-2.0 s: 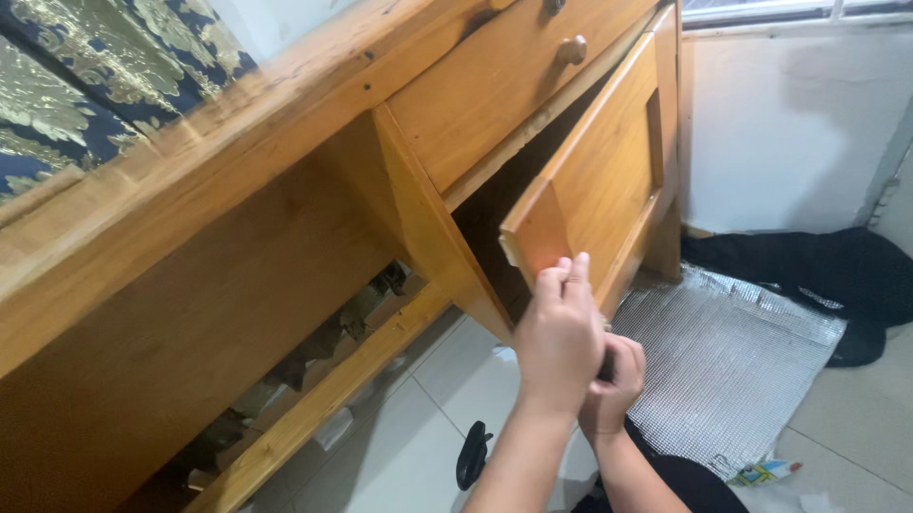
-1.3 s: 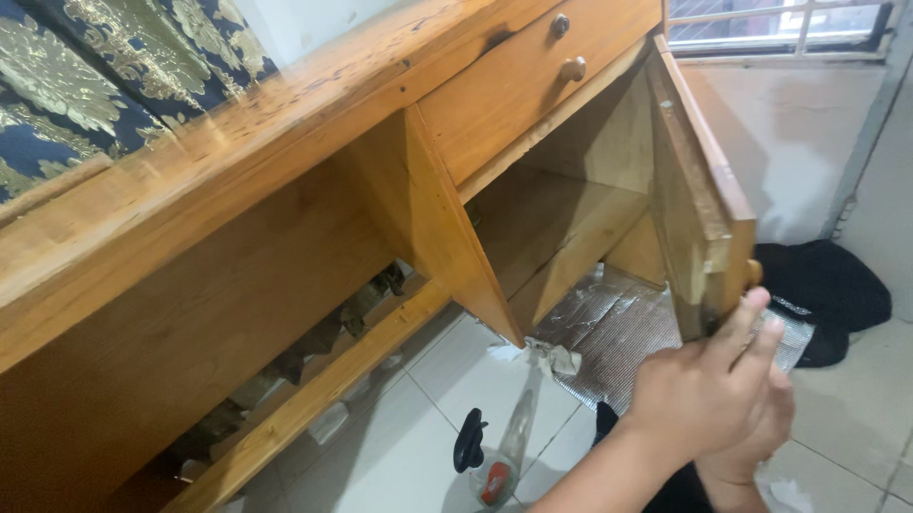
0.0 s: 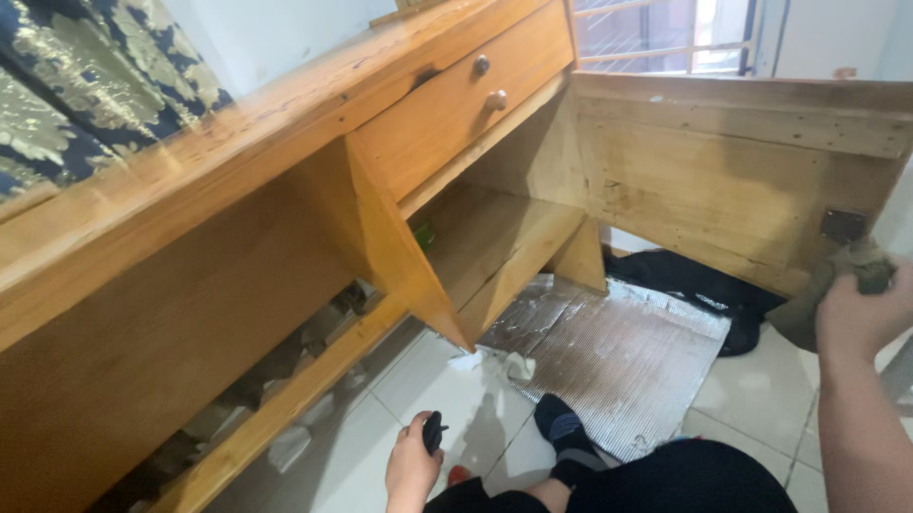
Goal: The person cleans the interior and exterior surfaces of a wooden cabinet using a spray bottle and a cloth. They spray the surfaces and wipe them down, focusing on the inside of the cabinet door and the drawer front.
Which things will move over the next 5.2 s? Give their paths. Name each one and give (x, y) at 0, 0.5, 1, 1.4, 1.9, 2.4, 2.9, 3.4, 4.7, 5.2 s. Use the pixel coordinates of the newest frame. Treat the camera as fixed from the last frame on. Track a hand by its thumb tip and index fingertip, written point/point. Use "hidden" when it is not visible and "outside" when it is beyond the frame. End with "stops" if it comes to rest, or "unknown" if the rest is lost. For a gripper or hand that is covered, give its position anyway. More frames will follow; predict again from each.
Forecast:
wooden cabinet door: (730, 177) (758, 171) (731, 164) (710, 185) (717, 188) (717, 188) (717, 188) (717, 188) (708, 171) (707, 172)
olive green cloth: (842, 282) (877, 272) (821, 228) (780, 245) (616, 379) (617, 395) (616, 394) (622, 386) (775, 200) (813, 158)
clear spray bottle with black trigger: (442, 453) (468, 422) (537, 381) (566, 372) (564, 393) (557, 409) (537, 400) (487, 414) hidden hidden
left hand: (441, 454)/(427, 411) (467, 425)/(454, 391) (538, 379)/(521, 347) (571, 360)/(561, 335) (577, 387)/(572, 360) (576, 392)/(574, 383) (553, 391)/(539, 352) (499, 404)/(472, 372) (713, 96)/(712, 68) (716, 105)/(714, 82)
right hand: (850, 287)/(861, 274) (873, 282)/(895, 268) (806, 231)/(844, 211) (773, 251)/(800, 226) (632, 353)/(617, 343) (626, 364)/(608, 358) (626, 366)/(605, 363) (633, 358)/(613, 359) (770, 199)/(802, 183) (810, 177)/(829, 146)

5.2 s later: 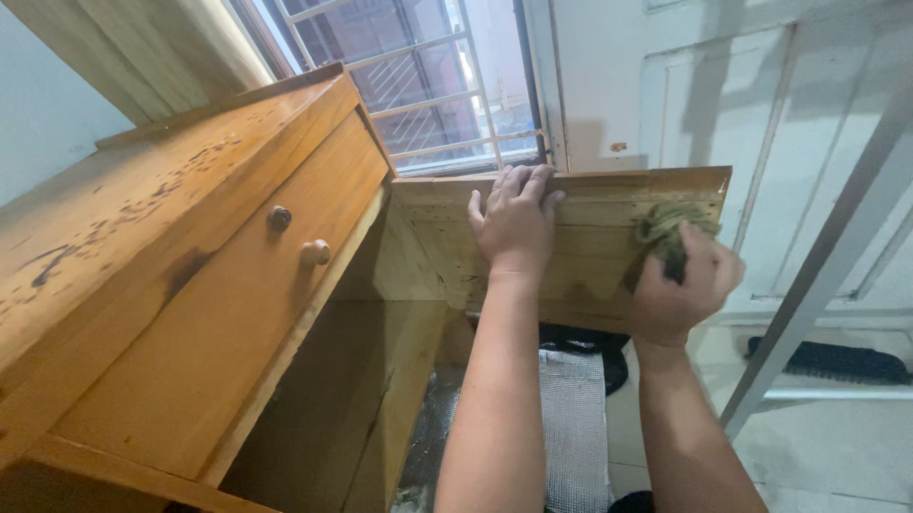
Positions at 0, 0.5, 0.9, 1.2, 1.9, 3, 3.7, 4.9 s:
wooden cabinet door: (565, 251) (564, 254) (559, 252) (558, 250) (561, 248) (567, 250) (579, 260) (585, 258)
olive green cloth: (668, 239) (660, 246) (624, 244) (637, 222) (597, 235) (590, 229) (567, 252) (588, 228)
left hand: (558, 192)/(548, 169) (555, 197)/(549, 171) (528, 221)/(546, 161) (528, 224)/(544, 160) (529, 225)/(542, 165) (535, 226)/(547, 165) (552, 255)/(546, 230) (592, 227)/(579, 222)
right hand: (669, 255)/(681, 229) (661, 259)/(674, 232) (623, 256)/(624, 232) (634, 233)/(643, 213) (593, 238)/(596, 221) (591, 235)/(596, 214) (566, 268)/(570, 228) (674, 161)/(685, 188)

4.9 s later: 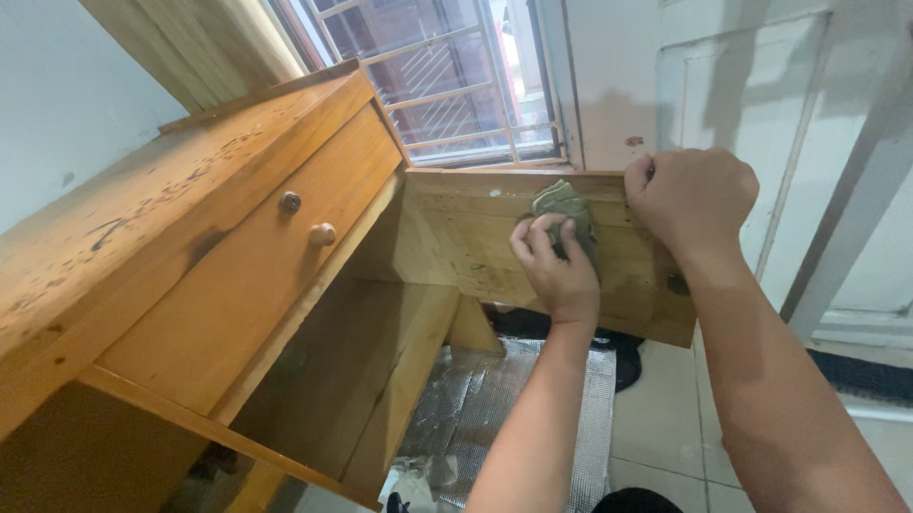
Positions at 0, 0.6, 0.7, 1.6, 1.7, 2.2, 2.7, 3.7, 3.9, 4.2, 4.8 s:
olive green cloth: (566, 221) (561, 208) (555, 218) (523, 207) (510, 204) (531, 194) (508, 202) (462, 185) (488, 190) (453, 183) (411, 191)
left hand: (570, 220)/(558, 214) (570, 228)/(560, 199) (565, 235)/(552, 208) (535, 221)/(521, 198) (519, 221)/(504, 198) (531, 212)/(531, 181) (517, 225)/(513, 199) (460, 211)/(466, 189) (487, 210)/(499, 195) (445, 211)/(452, 189) (417, 200)/(411, 185)

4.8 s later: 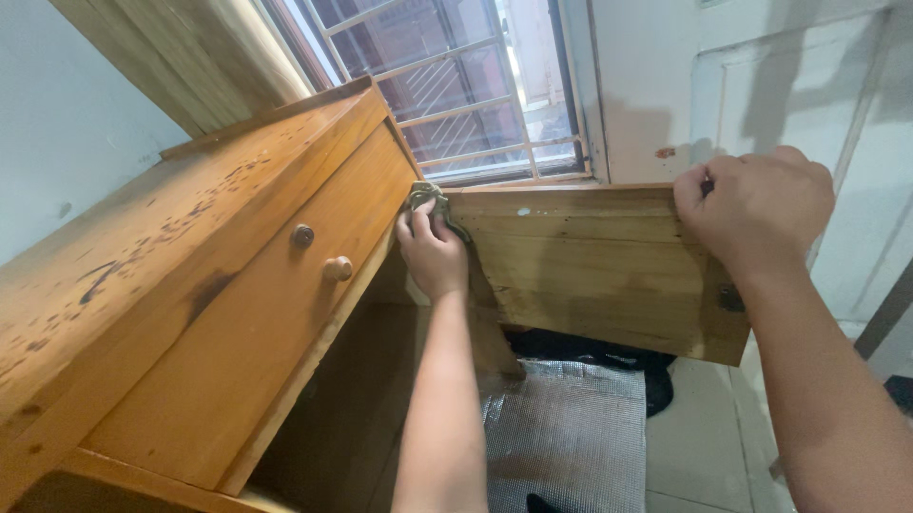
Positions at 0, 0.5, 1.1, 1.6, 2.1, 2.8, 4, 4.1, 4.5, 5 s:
olive green cloth: (431, 208) (477, 246) (494, 246) (509, 255) (523, 257) (534, 253) (581, 255) (581, 245) (573, 265) (566, 266)
left hand: (437, 217)/(431, 201) (481, 248)/(469, 235) (497, 250)/(488, 239) (519, 261)/(509, 251) (535, 266)/(526, 254) (546, 257)/(533, 250) (591, 268)/(585, 257) (589, 258)/(581, 247) (579, 278)/(574, 267) (575, 276)/(565, 266)

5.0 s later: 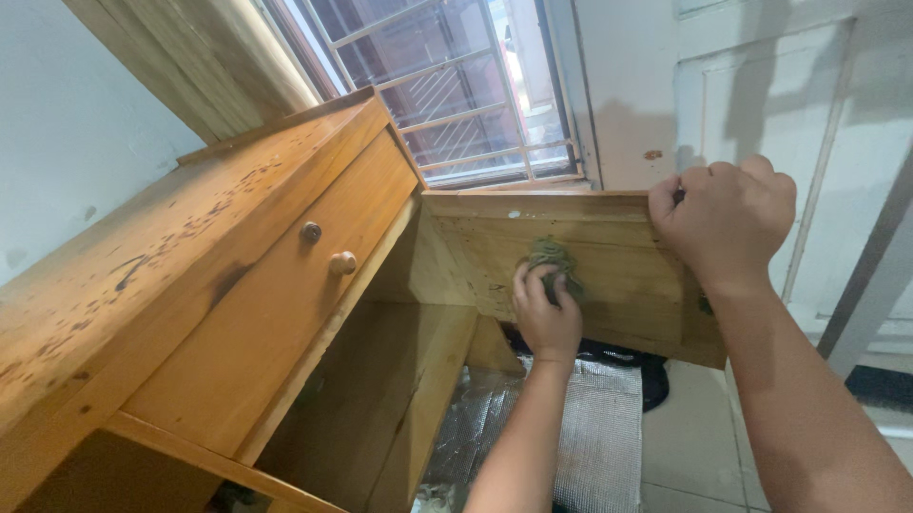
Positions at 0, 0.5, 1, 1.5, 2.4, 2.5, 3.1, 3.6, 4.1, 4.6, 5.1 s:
olive green cloth: (552, 268) (562, 267) (540, 276) (563, 275) (601, 266) (597, 254) (618, 261) (614, 270) (607, 269) (627, 246) (639, 269)
left hand: (561, 278)/(552, 268) (570, 272)/(560, 265) (546, 275)/(535, 270) (570, 273)/(559, 268) (609, 277)/(591, 254) (607, 262)/(588, 239) (627, 270)/(610, 243) (626, 279)/(604, 253) (617, 277)/(596, 251) (638, 258)/(620, 231) (648, 277)/(626, 250)

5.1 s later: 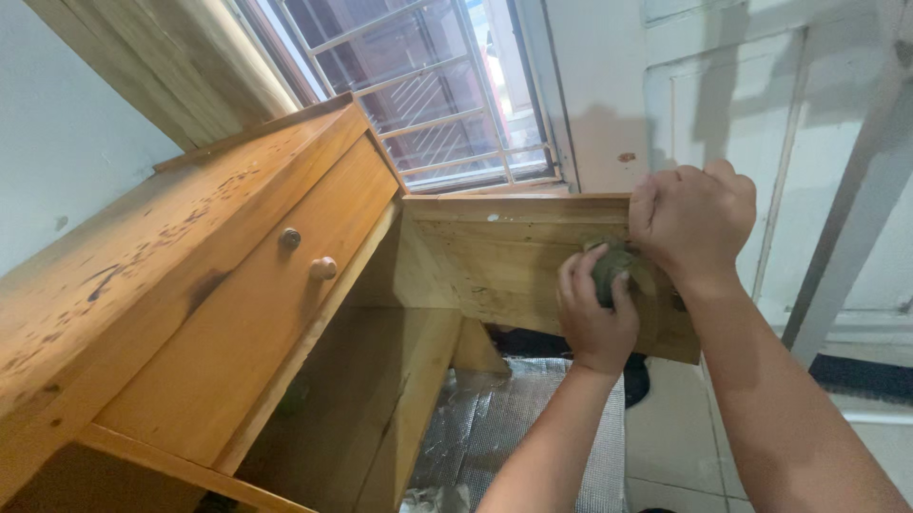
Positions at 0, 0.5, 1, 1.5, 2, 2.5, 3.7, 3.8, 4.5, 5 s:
olive green cloth: (613, 268) (611, 275) (641, 271) (674, 248) (667, 275) (645, 292) (638, 288) (621, 296) (625, 304) (616, 299)
left hand: (622, 275)/(600, 249) (620, 283)/(601, 257) (646, 285)/(638, 257) (680, 267)/(670, 234) (674, 284)/(660, 255) (653, 300)/(640, 274) (651, 295)/(629, 272) (632, 297)/(610, 277) (632, 303)/(610, 283) (622, 297)/(603, 279)

